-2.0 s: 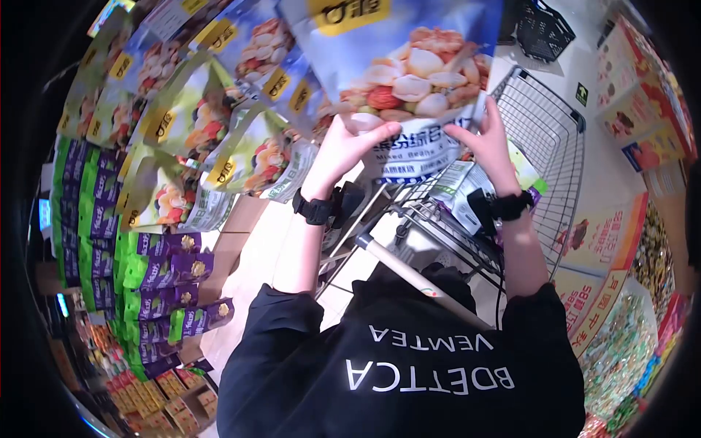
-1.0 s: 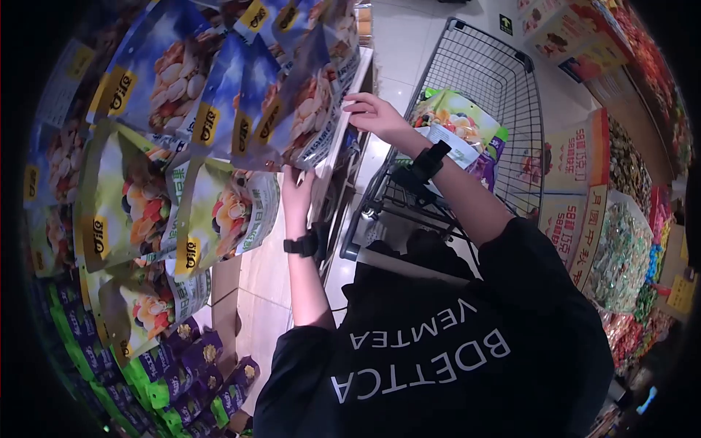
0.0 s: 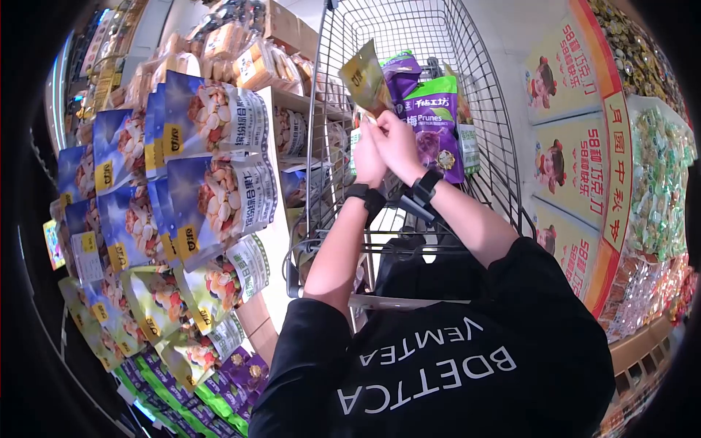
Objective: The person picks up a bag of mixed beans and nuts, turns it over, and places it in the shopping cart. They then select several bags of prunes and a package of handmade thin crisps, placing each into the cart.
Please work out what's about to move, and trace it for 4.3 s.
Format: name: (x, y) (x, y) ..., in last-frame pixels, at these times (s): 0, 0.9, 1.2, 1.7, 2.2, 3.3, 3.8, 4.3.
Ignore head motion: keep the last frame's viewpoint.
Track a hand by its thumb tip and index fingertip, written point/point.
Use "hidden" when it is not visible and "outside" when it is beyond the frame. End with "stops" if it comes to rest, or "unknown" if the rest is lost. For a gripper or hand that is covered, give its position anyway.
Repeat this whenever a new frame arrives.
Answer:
green beans and dried fruit bag: (370, 93) (217, 306) (203, 335) (241, 272) (241, 271) (231, 284) stops
green beans and dried fruit bag: hidden hidden hidden hidden hidden (341, 156) (341, 156) (356, 156)
wire shopping cart: (414, 131) (414, 131) (414, 131) (414, 131) (414, 131) (364, 172) (390, 163) (367, 187)
left hand: (391, 138)/(367, 120) (253, 372)/(241, 343) (235, 376)/(227, 361) (255, 303)/(251, 298) (262, 291)/(260, 288) (300, 296)/(287, 289) (360, 304)/(337, 299) (318, 156)/(314, 157)
right hand: (370, 124)/(377, 127) (283, 311)/(263, 275) (237, 340)/(217, 316) (252, 260)/(243, 250) (248, 262)/(241, 241) (353, 314)/(337, 299) (389, 314)/(374, 299) (359, 153)/(371, 153)

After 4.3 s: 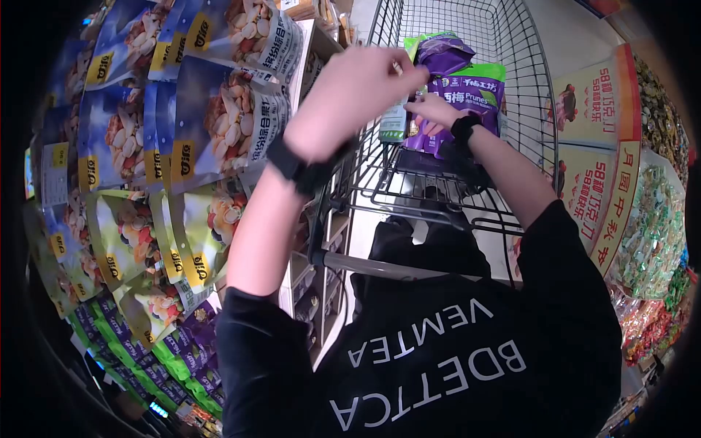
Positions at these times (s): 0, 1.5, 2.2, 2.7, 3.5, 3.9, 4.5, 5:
green beans and dried fruit bag: (396, 112) (216, 122) (204, 338) (219, 281) (213, 282) stops
wire shopping cart: (455, 115) (455, 115) (455, 115) (455, 115) (455, 115) (449, 175) (486, 169) (469, 183)
left hand: (416, 85)/(399, 86) (246, 293)/(164, 207) (232, 353)/(221, 351) (237, 296)/(230, 296) (260, 302)/(257, 298) (396, 287)/(388, 279) (422, 292)/(413, 289) (406, 323)/(399, 324)
right hand: (405, 109)/(413, 114) (402, 180)/(392, 108) (231, 324)/(225, 319) (239, 266)/(232, 254) (253, 318)/(247, 304) (491, 277)/(502, 276) (509, 302)/(510, 305) (484, 334)/(486, 335)

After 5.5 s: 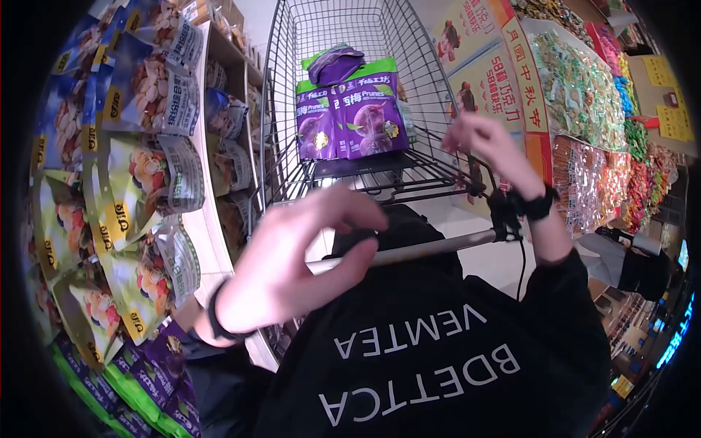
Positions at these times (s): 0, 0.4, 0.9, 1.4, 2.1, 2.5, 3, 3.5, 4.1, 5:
purple and green prunes bag: (370, 112) (374, 121) (372, 125) (400, 88) (166, 356) (163, 383) (198, 348) (197, 340) stops
left hand: (367, 231)/(375, 209) (357, 96)/(346, 103) (375, 130)/(355, 139) (394, 83)/(381, 86) (158, 364)/(105, 276) (205, 412)/(160, 382) (222, 364)/(211, 362) (218, 356)/(208, 350) (223, 356)/(217, 351) unknown
right hand: (452, 139)/(448, 146) (382, 131)/(390, 123) (379, 142)/(386, 136) (407, 110)/(418, 98) (259, 337)/(253, 309) (213, 356)/(186, 333) (201, 331)/(200, 332) (196, 320)/(194, 325) (193, 319)/(186, 311) (396, 44)/(382, 51)

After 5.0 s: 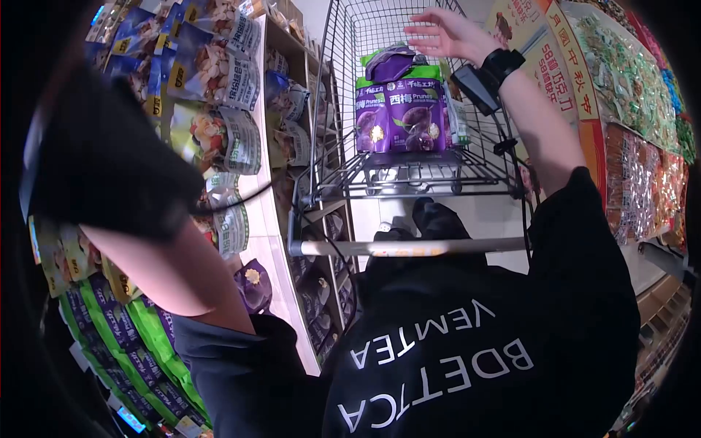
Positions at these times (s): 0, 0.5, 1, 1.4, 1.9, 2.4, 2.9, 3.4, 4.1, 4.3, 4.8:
purple and green prunes bag: (391, 64) (390, 60) (394, 51) (415, 53) (264, 113) (209, 412) (275, 411) (275, 386) (271, 381) stops
right hand: (419, 16)/(410, 24) (412, 97)/(409, 106) (430, 75)/(426, 83) (440, 63)/(414, 78) (368, 126)/(344, 77) (252, 408)/(224, 380) (290, 403)/(282, 398) (280, 381)/(268, 367) (288, 367)/(282, 365) (337, 304)/(335, 295) (438, 258)/(444, 252)

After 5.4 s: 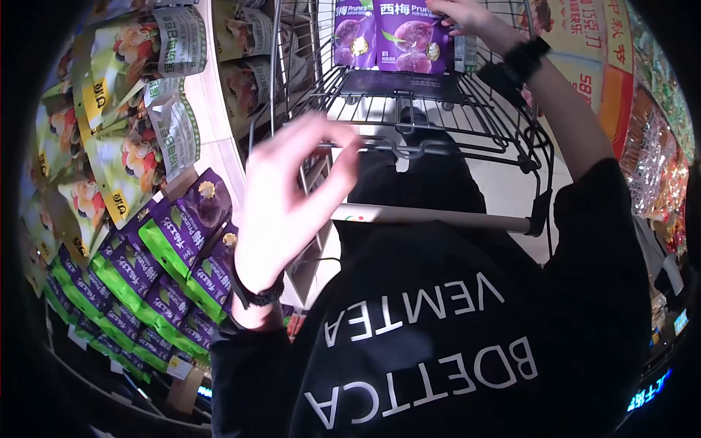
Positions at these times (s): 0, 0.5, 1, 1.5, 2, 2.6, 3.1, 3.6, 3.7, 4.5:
purple and green prunes bag: (413, 33) (400, 27) (379, 19) (346, 7) (201, 343) (269, 340) (271, 327) (262, 320) stops

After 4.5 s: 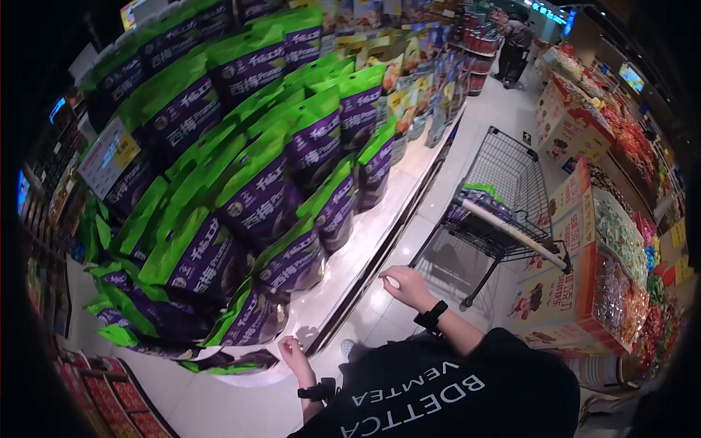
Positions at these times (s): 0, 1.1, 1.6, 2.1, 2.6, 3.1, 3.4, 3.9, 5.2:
purple and green prunes bag: hidden (501, 216) (501, 216) (501, 216) (496, 216) (505, 207) (515, 180) (506, 117) (279, 334)
left hand: (294, 339)/(291, 338) (509, 223)/(503, 225) (519, 213)/(515, 210) (546, 154)/(545, 159) (494, 222)/(482, 220) (498, 214)/(496, 213) (515, 174)/(512, 174) (514, 134)/(501, 116) (279, 356)/(265, 356)
right hand: (386, 281)/(385, 278) (549, 244)/(548, 245) (531, 194)/(528, 199) (510, 215)/(516, 219) (496, 224)/(497, 229) (508, 210)/(508, 211) (524, 188)/(523, 194) (514, 141)/(509, 134) (308, 321)/(295, 307)

